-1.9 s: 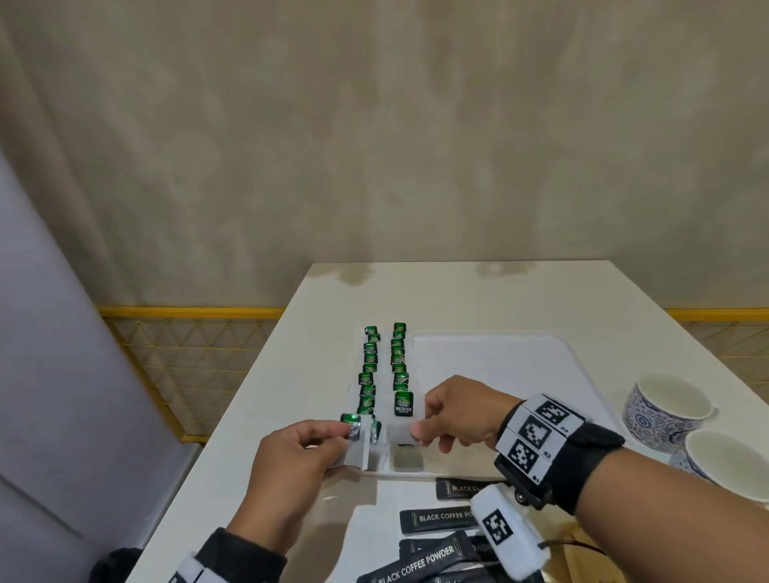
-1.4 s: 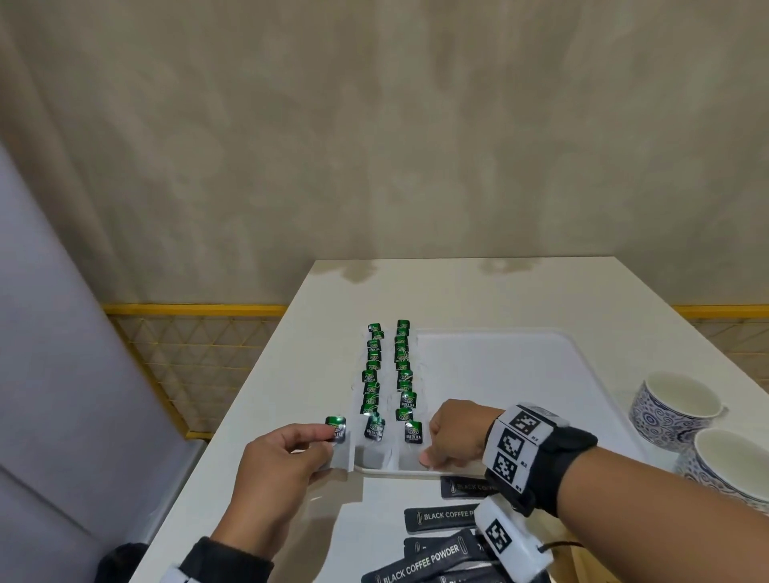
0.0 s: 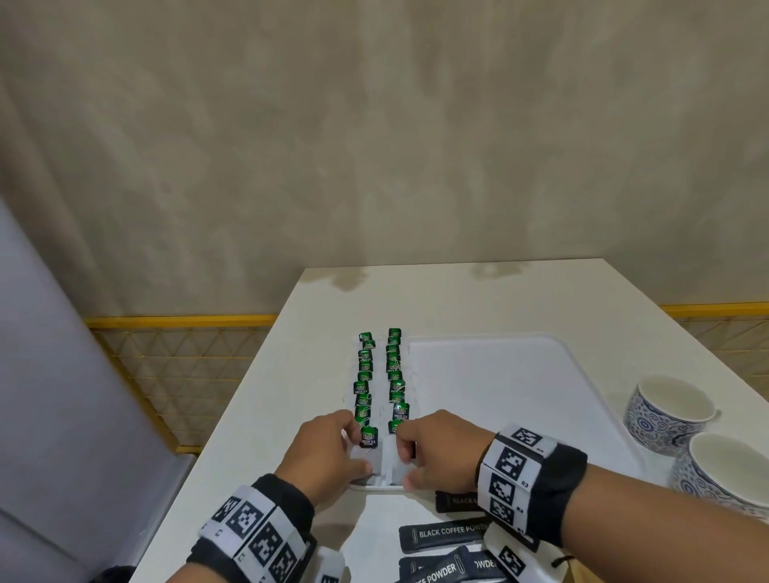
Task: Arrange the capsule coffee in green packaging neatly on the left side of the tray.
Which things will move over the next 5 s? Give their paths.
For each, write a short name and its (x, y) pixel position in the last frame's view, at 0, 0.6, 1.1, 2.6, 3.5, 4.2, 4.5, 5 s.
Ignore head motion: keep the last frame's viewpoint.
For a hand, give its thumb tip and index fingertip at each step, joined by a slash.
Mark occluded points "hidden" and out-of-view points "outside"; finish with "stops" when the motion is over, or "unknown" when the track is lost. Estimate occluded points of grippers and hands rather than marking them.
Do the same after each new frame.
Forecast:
left hand: (372, 464)/(361, 443) (366, 455)/(348, 433) (374, 462)/(345, 430) (374, 445)/(346, 389) (348, 376)/(354, 359) (363, 340)/(364, 328) (348, 338)/(349, 319) (394, 399)/(409, 382)
right hand: (405, 475)/(404, 457) (400, 469)/(403, 463) (405, 462)/(403, 459) (414, 402)/(416, 398) (419, 341)/(420, 348) (409, 319)/(409, 330) (414, 315)/(415, 325) (407, 386)/(404, 349)

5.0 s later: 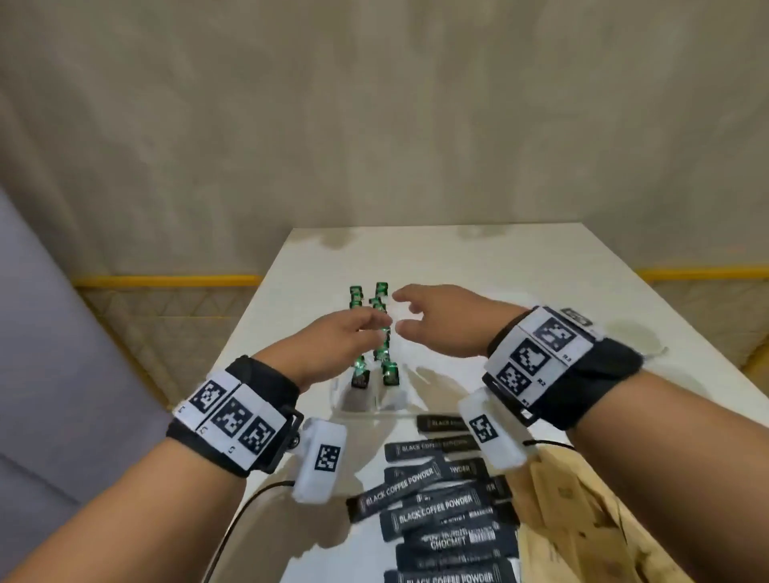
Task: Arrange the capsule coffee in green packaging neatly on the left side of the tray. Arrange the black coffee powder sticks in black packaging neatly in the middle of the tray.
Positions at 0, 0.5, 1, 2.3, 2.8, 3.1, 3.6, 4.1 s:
bunch of black coffee sticks: (445, 523) (419, 546) (400, 510) (384, 392) (329, 441) (321, 437) (320, 444) (320, 446)
left hand: (382, 331)/(395, 319) (393, 454)/(405, 440) (387, 488)/(396, 486) (412, 374)/(436, 394) (343, 404)/(347, 412) (335, 400)/(336, 415) stops
right hand: (394, 319)/(391, 290) outside/(426, 520) (441, 531)/(425, 495) (384, 412)/(383, 408) (397, 440)/(386, 436) (415, 465)/(404, 460) (476, 421)/(479, 422) (445, 482)/(465, 442)

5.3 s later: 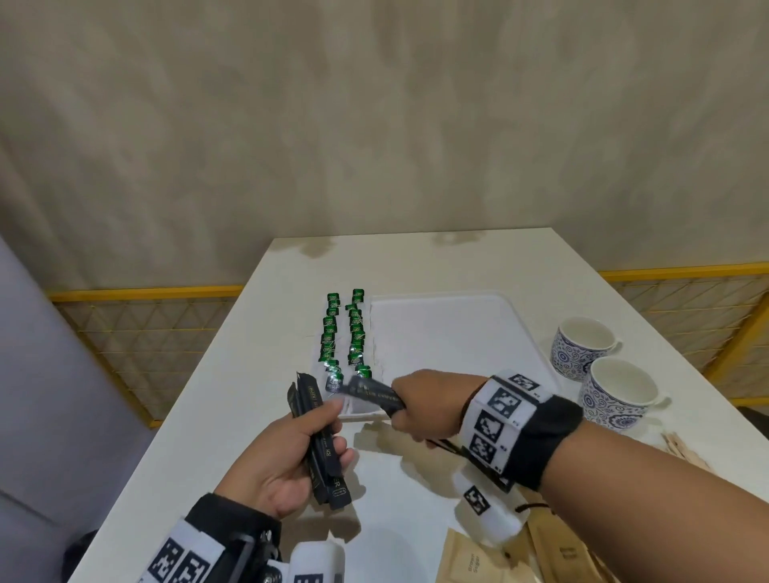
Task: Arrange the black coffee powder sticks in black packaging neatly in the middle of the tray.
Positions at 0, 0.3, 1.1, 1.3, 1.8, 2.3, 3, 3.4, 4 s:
bunch of black coffee sticks: (320, 442) (367, 408) (365, 327) (364, 337) (342, 336) (344, 337) (348, 343) stops
black coffee powder stick: hidden hidden (359, 302) (360, 292) (405, 300) (400, 296) (397, 303) (399, 301) (390, 280)
black coffee powder stick: hidden hidden hidden hidden (342, 316) (340, 318) (347, 324) (349, 324) (360, 321)
left hand: (347, 402)/(340, 420) (393, 351)/(406, 361) (373, 301)/(384, 300) (382, 313)/(388, 308) (355, 311)/(361, 313) (354, 316)/(365, 318) (361, 325)/(371, 328) (363, 324)/(376, 328) (373, 331)/(364, 315)
right hand: (393, 416)/(402, 423) (375, 387)/(380, 379) (376, 324)/(378, 313) (381, 318)/(384, 318) (426, 295)/(431, 301) (414, 302)/(403, 310) (406, 301)/(402, 302) (411, 300)/(409, 303) (358, 312)/(370, 321)

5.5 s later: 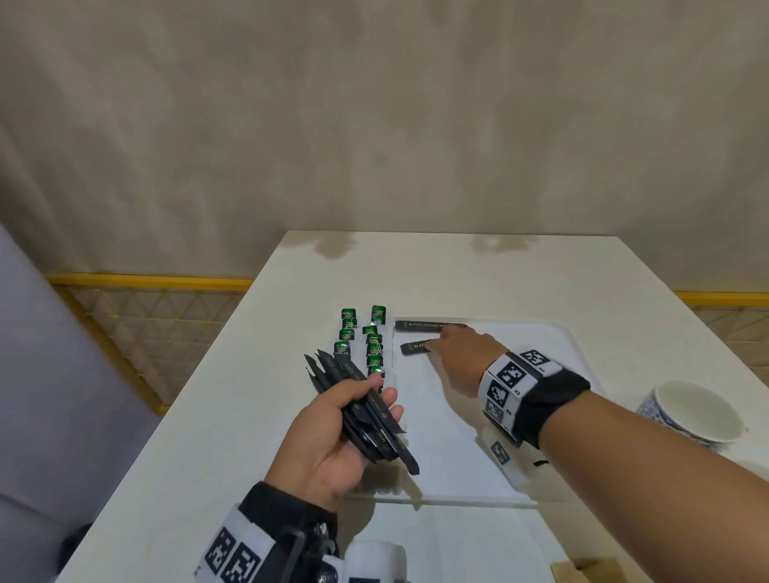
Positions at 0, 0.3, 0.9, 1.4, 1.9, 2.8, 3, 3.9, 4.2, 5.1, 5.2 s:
black coffee powder stick: (423, 346) (418, 343) (416, 338) (415, 336) (437, 337) stops
black coffee powder stick: hidden hidden hidden hidden (389, 369) (428, 357) (444, 367) (424, 351) stops
black coffee powder stick: hidden hidden hidden hidden hidden (381, 416) (381, 420) (388, 433) (394, 427) (433, 388) (450, 383)
left hand: (375, 382)/(391, 383) (379, 386)/(396, 386) (377, 393)/(392, 392) (382, 389)/(399, 392) (393, 374)/(382, 359) (377, 372)/(367, 363) (378, 375)/(367, 365) (384, 381)/(377, 370) (386, 381)/(387, 375) (380, 386)/(366, 377) (378, 389)/(362, 380)
right hand: (451, 357)/(432, 348) (438, 373)/(423, 347) (434, 355)/(423, 334) (419, 345)/(407, 335) (393, 395)/(401, 374) (436, 357)/(433, 348) (456, 363)/(449, 356) (443, 348)/(431, 344) (440, 346)/(428, 344) (435, 392)/(428, 382) (459, 376)/(447, 373)

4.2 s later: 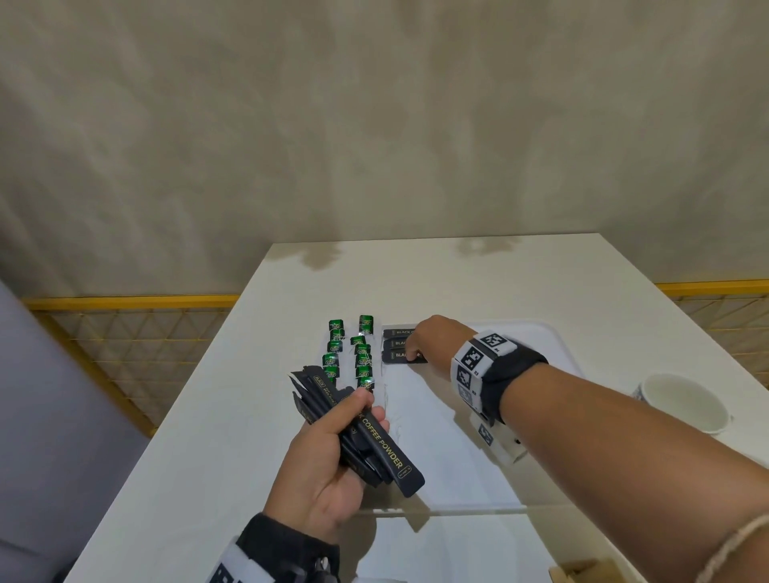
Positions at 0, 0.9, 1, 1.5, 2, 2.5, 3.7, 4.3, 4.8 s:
black coffee powder stick: (377, 442) (418, 400) (436, 392) (418, 389) (409, 369) (410, 381) stops
black coffee powder stick: hidden hidden hidden hidden hidden (370, 397) (428, 407) (416, 388) (414, 383)
left hand: (373, 393)/(375, 387) (369, 398)/(355, 389) (367, 402)/(351, 392) (367, 396)/(359, 388) (372, 408)/(364, 397) (387, 410)/(380, 389) (378, 408)/(369, 396) (375, 412)/(366, 393) (373, 413)/(379, 398)
right hand: (428, 353)/(416, 351) (424, 400)/(417, 391) (448, 382)/(436, 380) (437, 380)/(420, 373) (428, 363)/(421, 363) (383, 406)/(388, 405) (459, 385)/(443, 391) (436, 381)/(431, 377) (436, 376)/(429, 376)

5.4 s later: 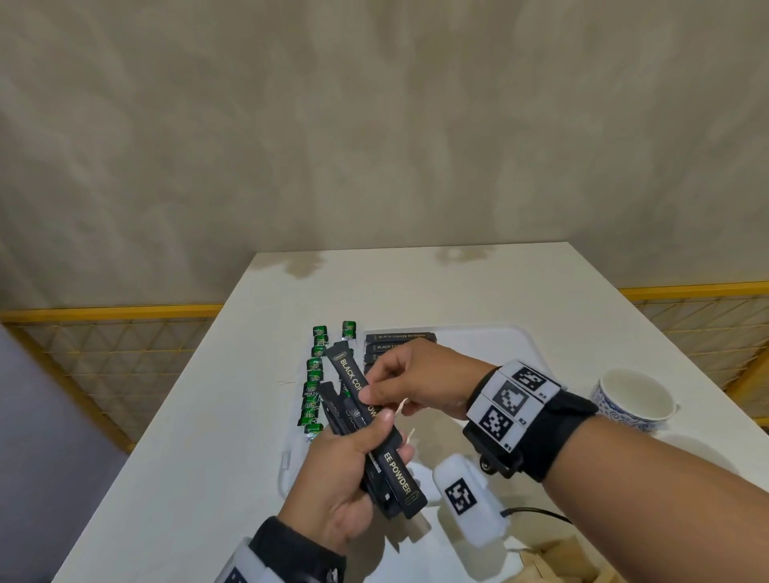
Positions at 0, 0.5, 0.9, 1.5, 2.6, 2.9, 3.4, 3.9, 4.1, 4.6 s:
bunch of black coffee sticks: (369, 453) (360, 459) (344, 451) (342, 456) (343, 453) (332, 459) (331, 458) (332, 458) (337, 456) (344, 456)
black coffee powder stick: (362, 391) (384, 369) (408, 415) (392, 399) (381, 401) stops
black coffee powder stick: (387, 459) (371, 462) (357, 454) (356, 459) (376, 435) (418, 419) (399, 420) (393, 409) (391, 410) hidden
left hand: (398, 417)/(392, 403) (381, 413)/(378, 413) (358, 421)/(357, 412) (355, 427)/(355, 417) (370, 426)/(362, 407) (349, 426)/(343, 410) (340, 429)/(344, 411) (342, 436)/(348, 412) (348, 433)/(353, 409) (366, 420)/(369, 411)
right hand: (357, 396)/(363, 394) (375, 363)/(379, 366) (412, 408)/(409, 400) (416, 392)/(400, 396) (383, 447)/(382, 426) (428, 417)/(416, 410) (415, 419)/(406, 414) (412, 399)/(401, 401) (394, 395)/(393, 395) (392, 427)/(390, 412)

